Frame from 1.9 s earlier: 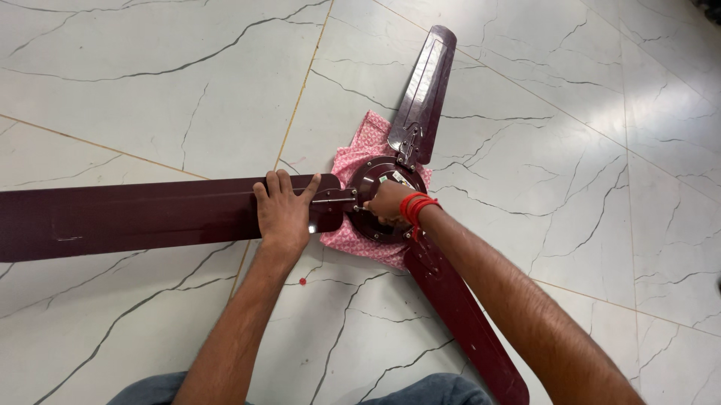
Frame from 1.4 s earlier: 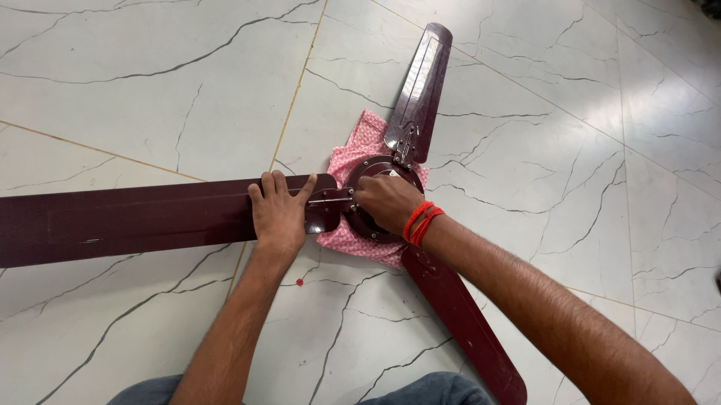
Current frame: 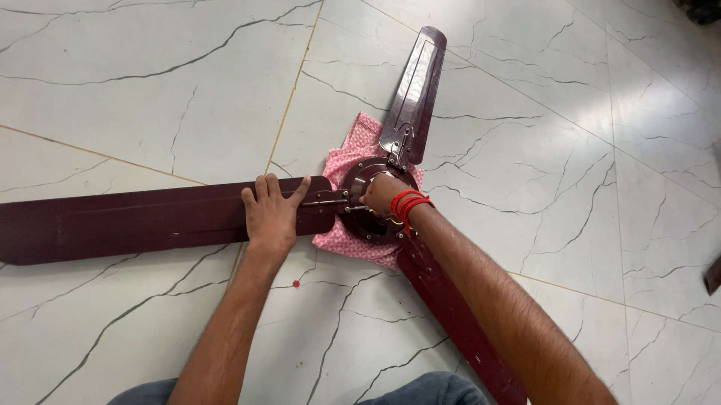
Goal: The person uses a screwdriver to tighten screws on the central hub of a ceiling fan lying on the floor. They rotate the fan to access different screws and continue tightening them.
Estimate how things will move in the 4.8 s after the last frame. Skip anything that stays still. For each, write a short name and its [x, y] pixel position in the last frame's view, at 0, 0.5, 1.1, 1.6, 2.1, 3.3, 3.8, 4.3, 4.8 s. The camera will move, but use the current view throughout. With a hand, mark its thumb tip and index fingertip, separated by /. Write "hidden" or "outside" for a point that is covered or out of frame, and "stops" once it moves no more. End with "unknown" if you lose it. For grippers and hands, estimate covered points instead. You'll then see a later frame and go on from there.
screwdriver: [357, 207] [357, 210] [363, 215] [393, 202] [380, 202] [365, 192] [370, 189] [362, 194] [365, 194]
left hand: [281, 221]/[306, 177] [303, 235]/[318, 182] [298, 234]/[282, 243] [271, 231]/[269, 236] [275, 224]/[262, 233] [274, 224]/[268, 234] [277, 223]/[269, 233] [278, 223]/[267, 229] [279, 224]/[266, 228]
right hand: [364, 200]/[374, 210] [359, 203]/[373, 203] [369, 207]/[374, 218] [386, 205]/[404, 178] [375, 203]/[385, 191] [354, 189]/[366, 165] [362, 188]/[373, 162] [365, 197]/[365, 179] [360, 197]/[367, 181]

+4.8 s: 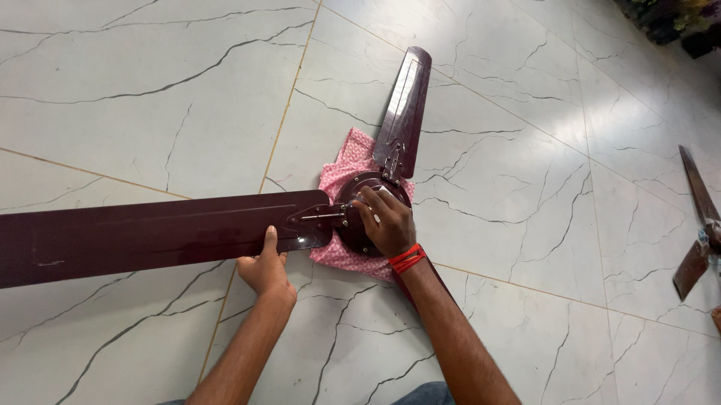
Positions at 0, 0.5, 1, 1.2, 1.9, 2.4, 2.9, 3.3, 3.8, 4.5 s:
screwdriver: [358, 199] [360, 197] [363, 192] [364, 190] [343, 197] [353, 198] [357, 198] [374, 213] [371, 218] [361, 214]
right hand: [354, 202]/[360, 186] [359, 202]/[366, 185] [355, 186]/[364, 179] [357, 187]/[370, 175] [343, 205]/[343, 183] [349, 198]/[359, 183] [348, 194]/[363, 181] [366, 217]/[382, 197] [365, 219]/[376, 202] [352, 215]/[365, 200]

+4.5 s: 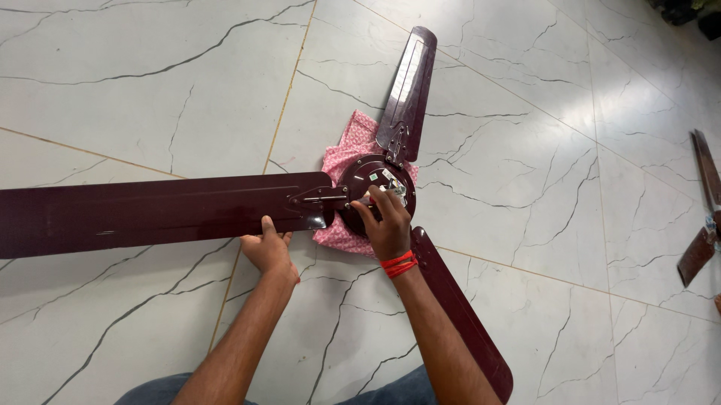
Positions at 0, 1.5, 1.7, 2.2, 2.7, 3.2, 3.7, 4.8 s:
right hand: [355, 202]/[370, 186] [356, 195]/[370, 189] [355, 192]/[370, 188] [358, 196]/[361, 178] [358, 202]/[375, 185] [357, 201]/[368, 189] [366, 190]/[382, 209] [359, 204]/[370, 204]

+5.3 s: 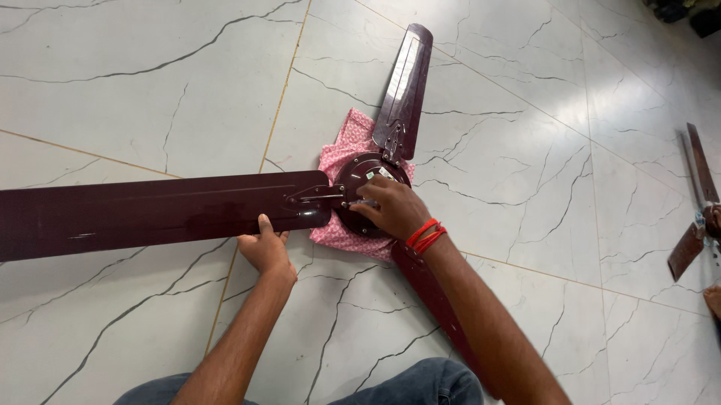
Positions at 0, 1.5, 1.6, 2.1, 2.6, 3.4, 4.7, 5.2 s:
screwdriver: [364, 204] [418, 222] [424, 217] [414, 214] [411, 214] [416, 220] [407, 231] [408, 228]
left hand: [263, 216]/[264, 229] [272, 219]/[288, 228] [268, 222]/[283, 230] [298, 208]/[293, 218] [318, 223]/[313, 177] [322, 220]/[313, 179] [331, 239]/[342, 200] [331, 241]/[342, 201]
right hand: [354, 209]/[361, 196] [417, 230]/[418, 223] [418, 228]/[418, 220] [407, 220]/[408, 210] [400, 221]/[405, 214] [408, 219]/[412, 207] [405, 230]/[411, 239] [406, 229]/[412, 238]

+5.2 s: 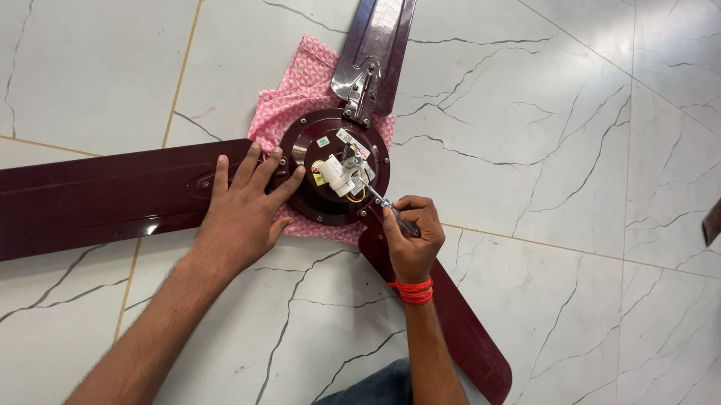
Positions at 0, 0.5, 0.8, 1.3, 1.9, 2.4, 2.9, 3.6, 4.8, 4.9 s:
screwdriver: [390, 208] [389, 206] [388, 206] [388, 206] [394, 201] [387, 199] [383, 199] stops
left hand: [287, 223]/[301, 170] [287, 224]/[301, 171] [287, 225]/[302, 171] [309, 228]/[322, 167] [315, 247]/[337, 183] [316, 245]/[341, 184] [310, 241]/[342, 186] [313, 242]/[337, 183] [314, 240]/[329, 180] [315, 239]/[329, 179]
right hand: [387, 209]/[395, 222] [389, 209]/[396, 219] [388, 210]/[395, 221] [388, 209]/[394, 221] [390, 206]/[401, 200] [391, 198]/[390, 202] [381, 203]/[386, 200] [371, 206]/[380, 204] [386, 207]/[390, 214] [383, 205]/[384, 210]

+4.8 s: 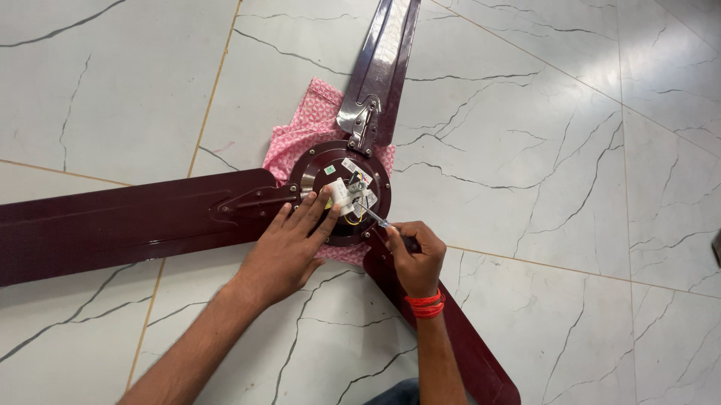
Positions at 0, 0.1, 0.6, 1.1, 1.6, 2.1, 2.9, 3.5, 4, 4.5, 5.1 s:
left hand: [323, 261]/[336, 204] [324, 261]/[336, 204] [323, 261]/[336, 205] [322, 262]/[337, 204] [324, 262]/[341, 204] [318, 266]/[331, 205] [321, 264]/[350, 215] stops

